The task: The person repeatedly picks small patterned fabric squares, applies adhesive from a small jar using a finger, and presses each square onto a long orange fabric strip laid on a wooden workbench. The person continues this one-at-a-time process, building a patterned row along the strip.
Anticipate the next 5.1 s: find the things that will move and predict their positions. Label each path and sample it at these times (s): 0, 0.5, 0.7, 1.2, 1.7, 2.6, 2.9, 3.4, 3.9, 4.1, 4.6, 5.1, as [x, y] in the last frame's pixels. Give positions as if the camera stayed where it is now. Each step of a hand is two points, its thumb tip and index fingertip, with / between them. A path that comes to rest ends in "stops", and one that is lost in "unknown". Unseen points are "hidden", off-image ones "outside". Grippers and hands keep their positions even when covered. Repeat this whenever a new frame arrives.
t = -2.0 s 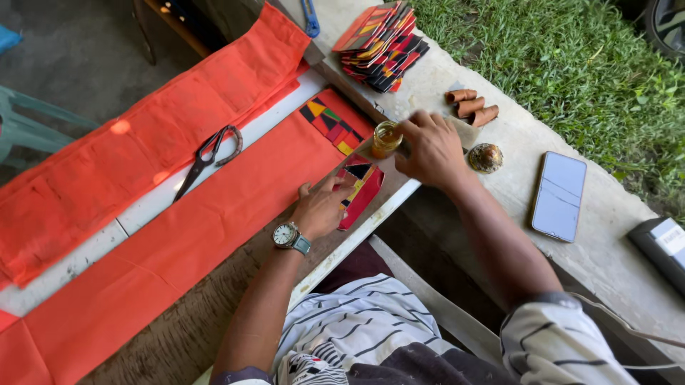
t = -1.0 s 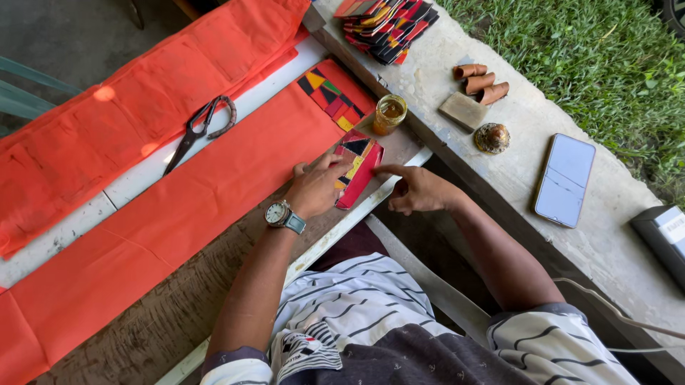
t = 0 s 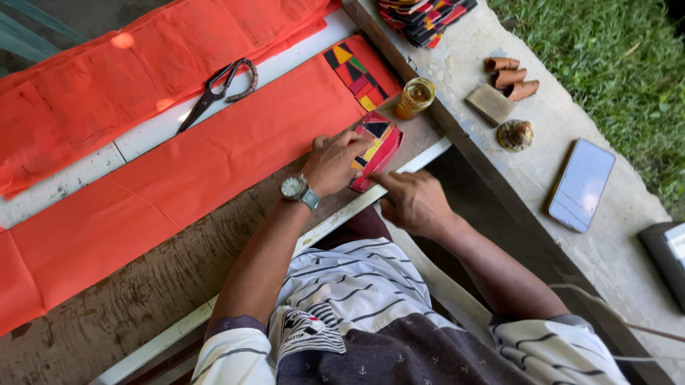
patterned fabric square with crimson band: [372, 152] [326, 148] [326, 150] [334, 184] [302, 125] [321, 102] [323, 96] [322, 98] [322, 97] [318, 90] stops
left hand: [356, 168]/[370, 140] [326, 183]/[319, 155] [353, 199]/[330, 144] [323, 201]/[319, 175] [275, 118]/[249, 90] [297, 101]/[281, 81] [299, 103]/[282, 82] [314, 118]/[285, 84] [322, 126]/[280, 82] [308, 107]/[273, 76] [239, 99]/[262, 96] [242, 109]/[265, 107]
right hand: [389, 206]/[368, 171] [383, 183]/[360, 132] [373, 190]/[355, 129] [392, 173]/[417, 102] [379, 163]/[403, 106] [367, 158]/[394, 102] [363, 159]/[381, 98] [366, 156]/[387, 97] [368, 137]/[389, 88] [358, 83]/[362, 51] [307, 71]/[299, 58] [276, 39]/[271, 35]

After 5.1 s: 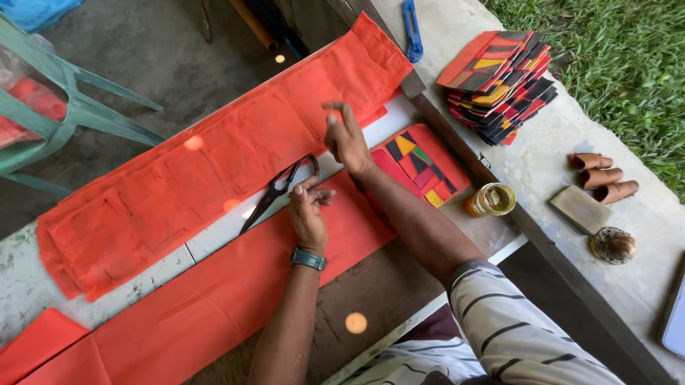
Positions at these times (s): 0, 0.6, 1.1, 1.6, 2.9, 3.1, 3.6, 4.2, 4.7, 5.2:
patterned fabric square with coral band: [482, 61] [482, 61] [482, 61] [482, 61] [482, 61] [482, 61] [482, 61] [482, 61] [458, 61] hidden
left hand: [296, 186]/[316, 177] [298, 186]/[317, 179] [296, 176]/[318, 171] [293, 170]/[316, 168] [286, 183]/[309, 184] [287, 182]/[310, 184] [290, 177]/[314, 177] [254, 245]/[243, 233] [287, 264]/[277, 255] [329, 245]/[337, 238]
right hand: [330, 117]/[324, 110] [385, 118]/[375, 110] [408, 154]/[398, 139] [408, 162]/[399, 149] [360, 108]/[362, 91] [389, 112]/[384, 97] [402, 180]/[392, 154] [356, 119]/[364, 92] [442, 73]/[462, 13] unknown

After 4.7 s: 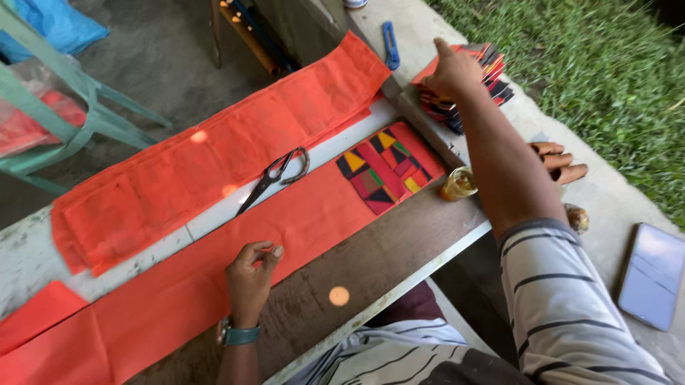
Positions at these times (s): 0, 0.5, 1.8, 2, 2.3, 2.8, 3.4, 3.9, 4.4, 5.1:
patterned fabric square with coral band: [432, 71] hidden [406, 226] [402, 224] [401, 226] [403, 224] [404, 225] [405, 222] [390, 202] [384, 206]
left hand: [278, 253]/[270, 247] [318, 233]/[326, 229] [398, 230]/[404, 203] [394, 230]/[408, 199] [394, 231]/[406, 201] [395, 229]/[408, 200] [396, 231]/[407, 202] [399, 228]/[411, 200] [372, 240]/[357, 207] [391, 233]/[398, 218]

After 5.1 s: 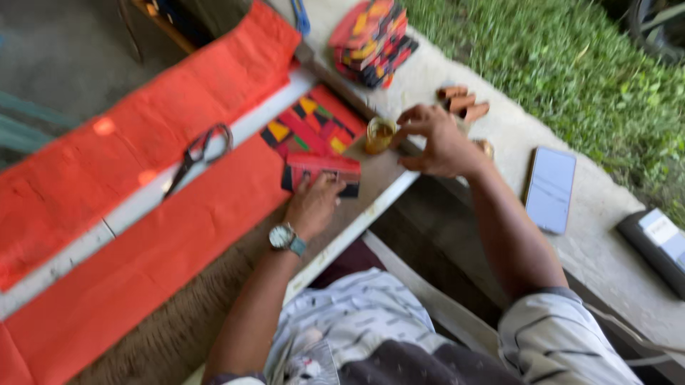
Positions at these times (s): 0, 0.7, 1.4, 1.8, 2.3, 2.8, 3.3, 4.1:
patterned fabric square with coral band: [322, 174] [323, 184] [342, 198] [347, 192] [346, 192] [349, 190] [350, 189] [285, 141]
left hand: [338, 202]/[342, 186] [338, 209]/[342, 194] [343, 204]/[349, 183] [339, 211]/[345, 185] [330, 207]/[344, 184] [335, 207]/[348, 184] [339, 207]/[350, 182] [285, 164]/[284, 144]
right hand: [403, 169]/[388, 140] [388, 223]/[359, 188] [392, 149]/[382, 136] [397, 167]/[387, 137] [389, 216]/[367, 183] [380, 244]/[360, 197] [374, 249]/[348, 225] [403, 155]/[391, 128]

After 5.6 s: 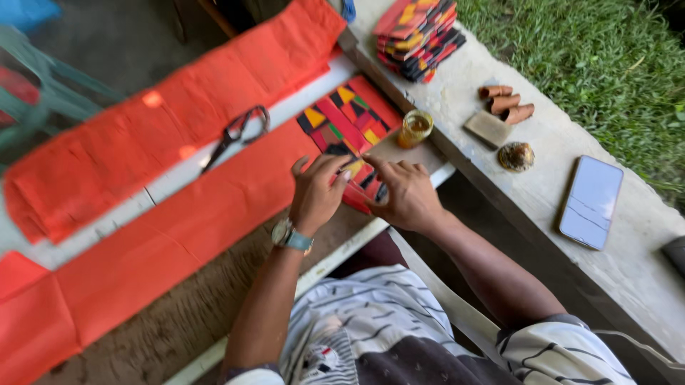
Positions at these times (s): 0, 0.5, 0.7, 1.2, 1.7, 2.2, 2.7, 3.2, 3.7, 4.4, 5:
patterned fabric square with coral band: [359, 180] [359, 202] [361, 177] [269, 171] [293, 151] [295, 154] [294, 155] [292, 156] [283, 155] stops
left hand: [341, 175]/[345, 162] [253, 198]/[226, 177] [264, 201]/[235, 180] [255, 170]/[225, 152] [277, 145]/[255, 130] [282, 149]/[264, 139] [295, 161]/[263, 140] [298, 166]/[269, 138] [221, 164]/[231, 159] [204, 182]/[227, 174] [201, 177]/[224, 170]
right hand: [368, 214]/[365, 165] [381, 222]/[363, 190] [383, 187]/[396, 136] [344, 178]/[377, 122] [349, 166]/[379, 108] [337, 182]/[357, 116] [340, 180]/[360, 117] [344, 158]/[355, 116] [291, 159]/[281, 149] [259, 108]/[255, 117] [322, 112]/[309, 113]

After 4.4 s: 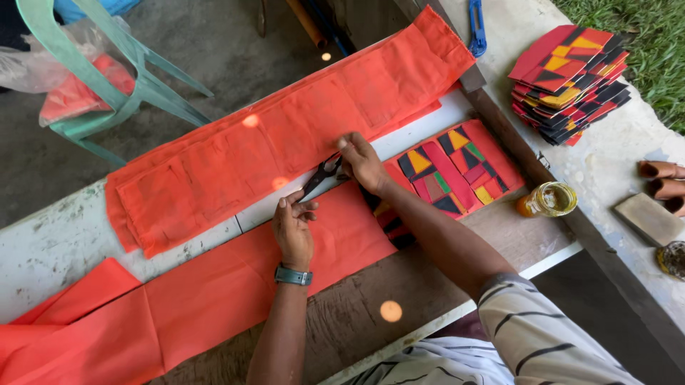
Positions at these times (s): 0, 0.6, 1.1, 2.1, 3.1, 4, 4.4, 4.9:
patterned fabric square with red band and yellow shapes: [559, 58] [559, 58] [559, 58] [559, 58] [559, 58] [559, 58] [551, 52] [550, 47]
left hand: [279, 200]/[300, 192] [277, 195]/[298, 187] [281, 189]/[303, 183] [284, 202]/[307, 198] [279, 195]/[303, 191] [340, 235]/[324, 212] [414, 205]/[391, 170] [405, 206]/[387, 172]
right hand: [346, 132]/[338, 138] [418, 150]/[399, 145] [412, 186]/[393, 177] [333, 145]/[326, 157] [412, 142]/[401, 136] [353, 158]/[354, 143] [510, 71]/[548, 24] [542, 65]/[570, 4]

